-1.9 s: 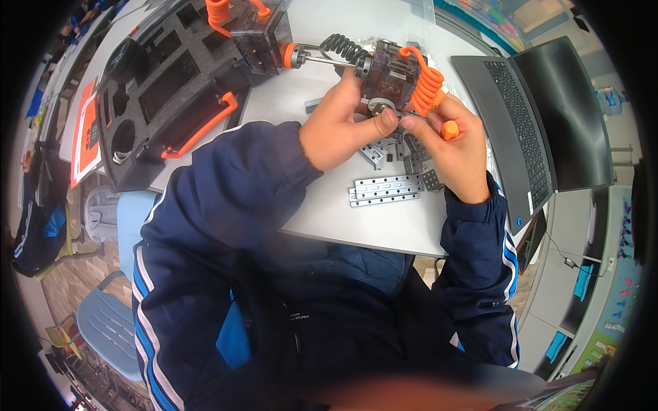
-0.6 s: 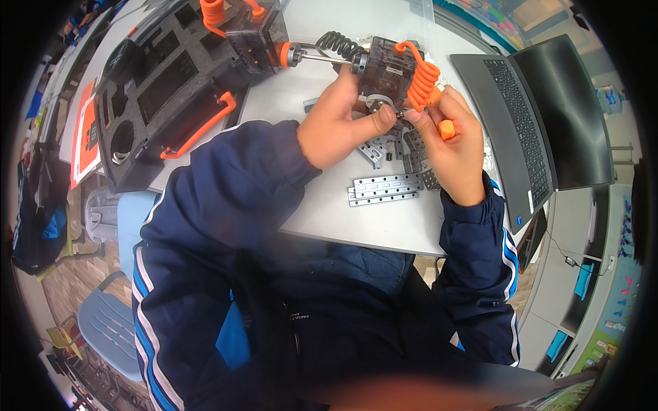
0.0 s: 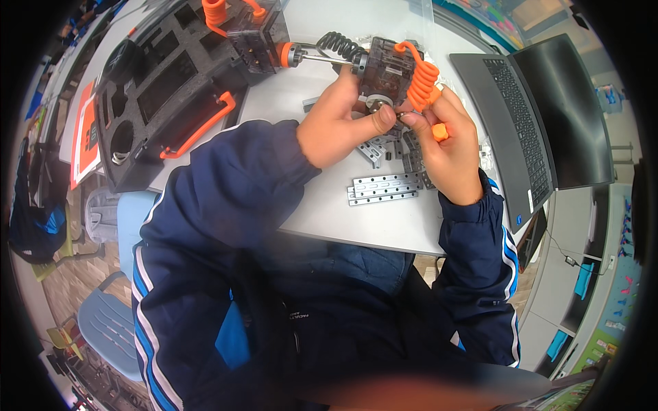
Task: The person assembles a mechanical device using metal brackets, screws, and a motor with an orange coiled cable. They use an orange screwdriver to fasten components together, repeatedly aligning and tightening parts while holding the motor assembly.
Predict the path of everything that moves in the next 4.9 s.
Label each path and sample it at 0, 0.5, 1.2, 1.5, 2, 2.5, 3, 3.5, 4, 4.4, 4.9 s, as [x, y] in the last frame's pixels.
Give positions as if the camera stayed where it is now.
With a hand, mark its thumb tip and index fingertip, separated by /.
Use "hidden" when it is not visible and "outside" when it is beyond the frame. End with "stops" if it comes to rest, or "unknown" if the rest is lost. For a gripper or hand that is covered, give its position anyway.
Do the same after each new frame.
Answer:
dual motor assembly with orange coiled cables: [325, 59] [323, 61] [323, 59] [322, 58] [322, 56] [324, 56] [325, 57] [346, 70] [369, 72] [379, 72] [425, 51]
orange screwdriver: [439, 130] [436, 131] [440, 124] [445, 120] [450, 115] [446, 113] [463, 113] [459, 135] [473, 137] [486, 130] [508, 114]
black coiled cable: [339, 44] [337, 45] [337, 42] [336, 41] [335, 40] [336, 40] [337, 40] [359, 52] [379, 64] [386, 66] [350, 58]
left hand: [401, 112]/[388, 69] [399, 111]/[387, 67] [400, 111]/[389, 62] [401, 110]/[390, 63] [397, 101]/[385, 62] [397, 102]/[382, 66] [399, 103]/[383, 63] [407, 136]/[405, 87] [412, 143]/[404, 59] [397, 99]/[405, 57] [368, 59]/[355, 54]
right hand: [408, 118]/[411, 106] [409, 117]/[415, 110] [411, 112]/[424, 109] [415, 107]/[427, 103] [423, 103]/[429, 102] [429, 106]/[432, 103] [435, 91]/[437, 84] [402, 123]/[428, 74] [428, 105]/[450, 74] [455, 91]/[457, 72] [490, 80]/[474, 72]

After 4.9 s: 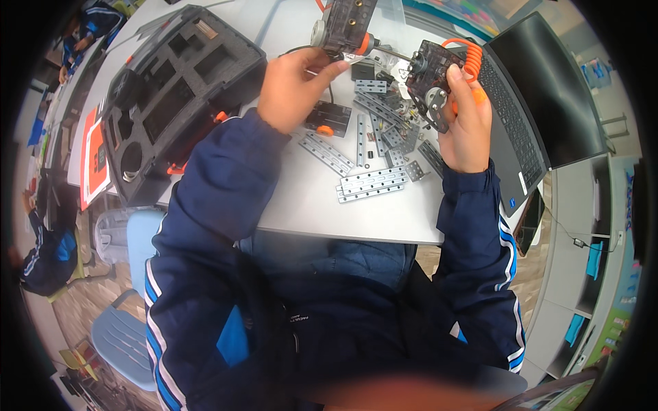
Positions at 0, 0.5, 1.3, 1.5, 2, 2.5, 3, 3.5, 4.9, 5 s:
dual motor assembly with orange coiled cables: [391, 53] [387, 53] [292, 69] [277, 74] [254, 94] [264, 112] [272, 121] [280, 144] [286, 148] [285, 147]
orange screwdriver: [477, 98] [474, 84] [450, 79] [442, 81] [382, 102] [378, 107] [370, 106] [377, 115] [363, 118] [361, 117]
black coiled cable: [327, 70] [312, 69] hidden hidden hidden hidden hidden [311, 46] stops
left hand: [344, 69]/[333, 66] [311, 40]/[317, 40] [305, 39]/[336, 22] [308, 42]/[328, 30] [290, 36]/[325, 37] [302, 48]/[330, 50] [303, 58]/[323, 59] [319, 100]/[324, 81] [333, 125]/[339, 103] [332, 122]/[338, 100]
right hand: [454, 69]/[440, 65] [453, 62]/[435, 57] [467, 38]/[416, 45] [464, 42]/[421, 67] [370, 104]/[363, 97] [369, 101]/[360, 108] [371, 95]/[359, 117] [371, 96]/[367, 128] [360, 111]/[376, 140] [358, 113]/[374, 142]

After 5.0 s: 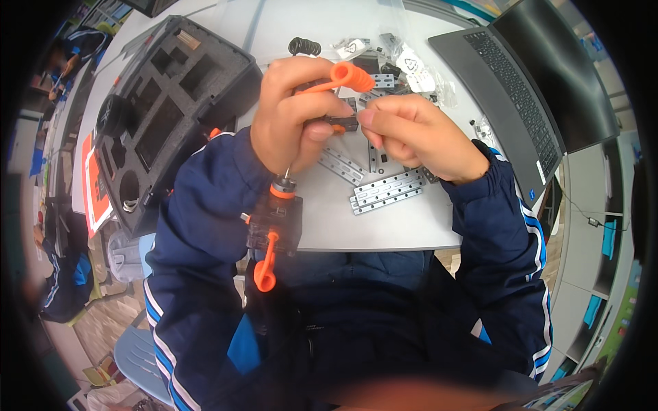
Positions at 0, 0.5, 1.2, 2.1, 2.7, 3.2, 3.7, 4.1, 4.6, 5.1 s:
dual motor assembly with orange coiled cables: [288, 170] [288, 158] [284, 160] [276, 159] [270, 162] [274, 168] [270, 162] [263, 154] [265, 153] [270, 160]
orange screwdriver: [370, 121] [359, 119] [359, 124] [367, 135] [345, 134] [374, 149] [340, 131] [375, 148] [354, 137] [344, 134]
left hand: [340, 136]/[343, 106] [330, 89]/[339, 68] [326, 86]/[335, 71] [313, 82]/[326, 79] [302, 80]/[322, 77] [300, 86]/[327, 82] [307, 77]/[329, 74] [289, 82]/[314, 68] [296, 73]/[322, 68] [310, 83]/[327, 74]
right hand: [367, 116]/[388, 148] [362, 122]/[375, 147] [358, 122]/[376, 155] [349, 134]/[363, 156] [351, 146]/[364, 144] [356, 130]/[351, 167] [347, 142]/[354, 141] [356, 119]/[357, 170] [338, 154]/[357, 149] [347, 150]/[357, 149]

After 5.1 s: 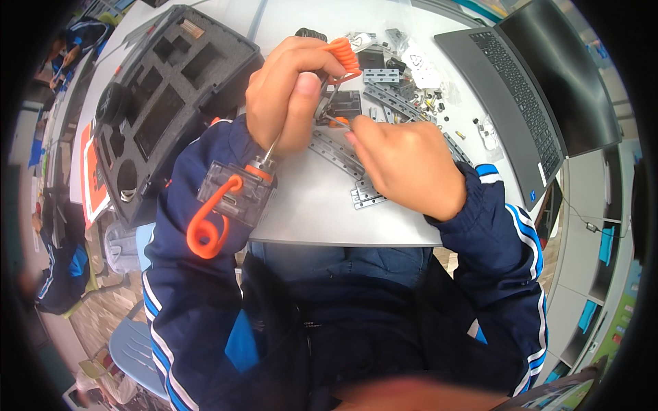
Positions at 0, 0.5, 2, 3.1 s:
dual motor assembly with orange coiled cables: [271, 150] [271, 149] [260, 127] [253, 123]
orange screwdriver: [347, 126] [371, 155] [366, 109] [364, 100]
left hand: [315, 73]/[333, 65] [311, 74]/[335, 66] [293, 47]/[320, 46] [275, 38]/[311, 35]
right hand: [350, 142]/[359, 142] [350, 135]/[352, 161] [372, 115]/[386, 111] [395, 123]/[383, 91]

